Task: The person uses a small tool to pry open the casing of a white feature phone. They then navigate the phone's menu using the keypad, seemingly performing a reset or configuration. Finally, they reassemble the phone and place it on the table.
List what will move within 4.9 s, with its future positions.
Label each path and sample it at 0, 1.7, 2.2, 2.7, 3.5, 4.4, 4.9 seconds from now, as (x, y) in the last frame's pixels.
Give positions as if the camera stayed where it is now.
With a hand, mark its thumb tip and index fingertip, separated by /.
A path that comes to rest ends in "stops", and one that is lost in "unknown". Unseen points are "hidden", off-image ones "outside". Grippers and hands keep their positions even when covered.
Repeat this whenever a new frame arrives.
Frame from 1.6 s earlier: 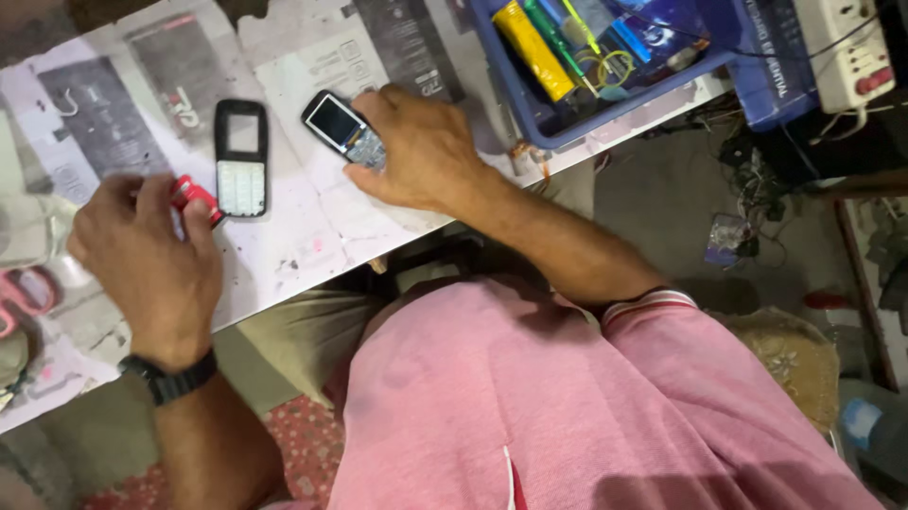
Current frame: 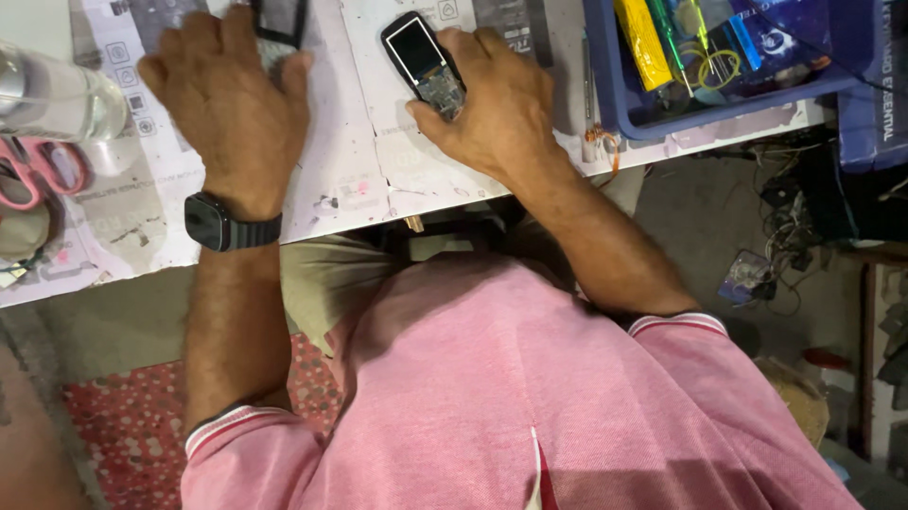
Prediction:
black phone body without cover: (424, 68) (631, 11) stops
black phone front cover with keypad: (278, 35) outside stops
left hand: (299, 71)/(248, 20) outside unknown
right hand: (418, 110)/(440, 38) outside outside outside outside outside outside

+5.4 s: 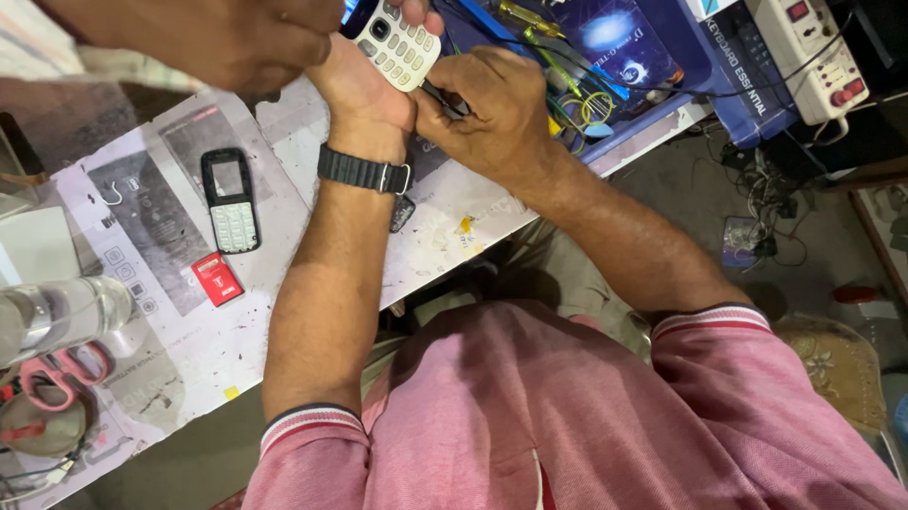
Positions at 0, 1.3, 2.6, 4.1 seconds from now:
white feature phone: (380, 31) (368, 13) (373, 2) (371, 5)
black charging cable: (441, 96) (444, 73) (456, 63) (456, 73)
right hand: (412, 90)/(434, 78) (425, 74)/(443, 57) (434, 57)/(450, 45) (432, 61)/(454, 51)

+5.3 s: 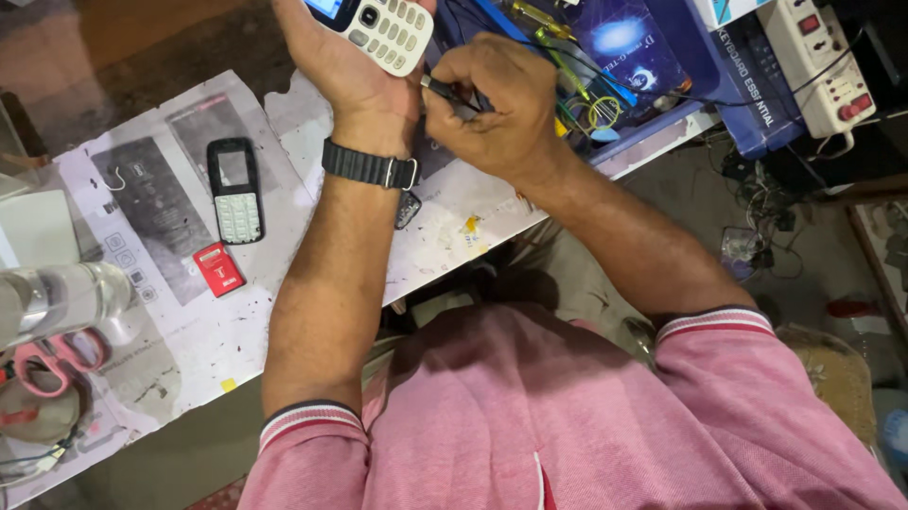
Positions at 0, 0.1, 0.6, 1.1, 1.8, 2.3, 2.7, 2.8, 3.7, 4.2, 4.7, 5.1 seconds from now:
white feature phone: (369, 18) (372, 21) (380, 16) (378, 8) outside outside outside outside outside outside outside outside
black charging cable: (444, 91) (445, 86) (448, 77) (441, 74) (452, 66) outside outside outside outside outside outside outside
right hand: (433, 88)/(450, 79) (433, 84)/(448, 73) (422, 79)/(440, 61) (421, 76)/(438, 60) (424, 64)/(438, 50) outside outside outside outside outside outside outside

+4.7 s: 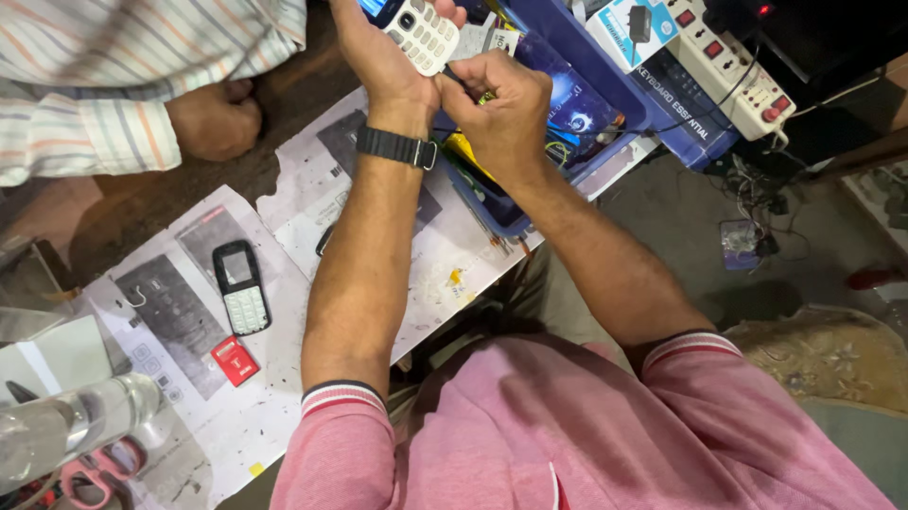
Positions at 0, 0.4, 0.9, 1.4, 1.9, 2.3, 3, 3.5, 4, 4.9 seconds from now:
white feature phone: (406, 20) (402, 24) (401, 24) (394, 23) (394, 20) (393, 12) outside (384, 11) (369, 1) (384, 6)
right hand: (442, 74)/(456, 71) (441, 79)/(455, 74) (438, 79)/(453, 74) (439, 77)/(448, 70) (437, 77)/(448, 71) (438, 80)/(440, 86) (477, 87)/outside (434, 55)/(434, 90) (528, 102)/(630, 8) (545, 39)/(530, 25)

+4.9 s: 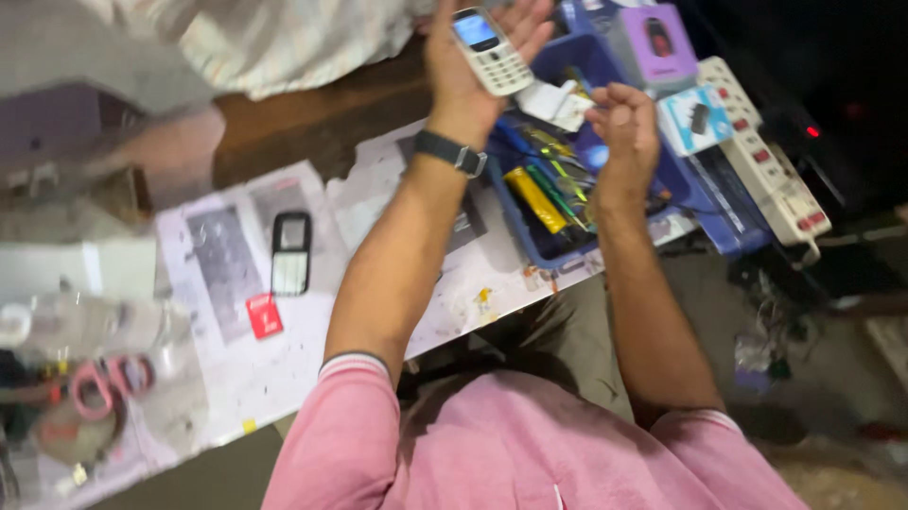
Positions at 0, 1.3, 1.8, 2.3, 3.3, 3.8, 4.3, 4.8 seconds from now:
white feature phone: (490, 51) hidden hidden (506, 59) stops
right hand: (623, 104)/(611, 91) (522, 102)/(533, 98) (520, 104)/(532, 102) (518, 109)/(535, 107) (528, 109)/(546, 103) (526, 108)/(544, 108) (521, 109)/(541, 104) (473, 126)/(520, 41)

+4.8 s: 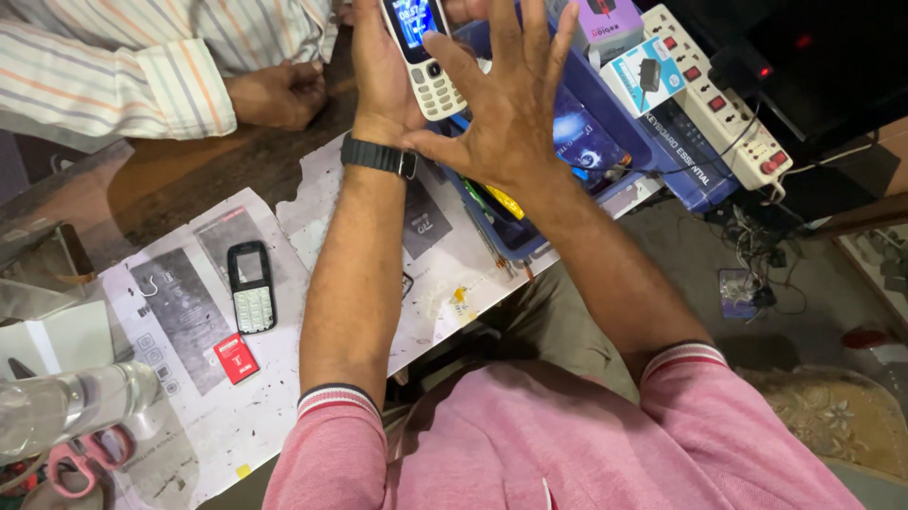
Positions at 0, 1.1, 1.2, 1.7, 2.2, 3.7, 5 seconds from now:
left hand: outside outside/(443, 9) outside/(434, 12) outside outside outside/(427, 8) outside
right hand: (400, 134)/(433, 37) (450, 85)/(452, 60) (449, 74)/(452, 45) (409, 117)/(445, 3) (413, 125)/(446, 45) (452, 103)/(470, 92) (403, 110)/(427, 23)

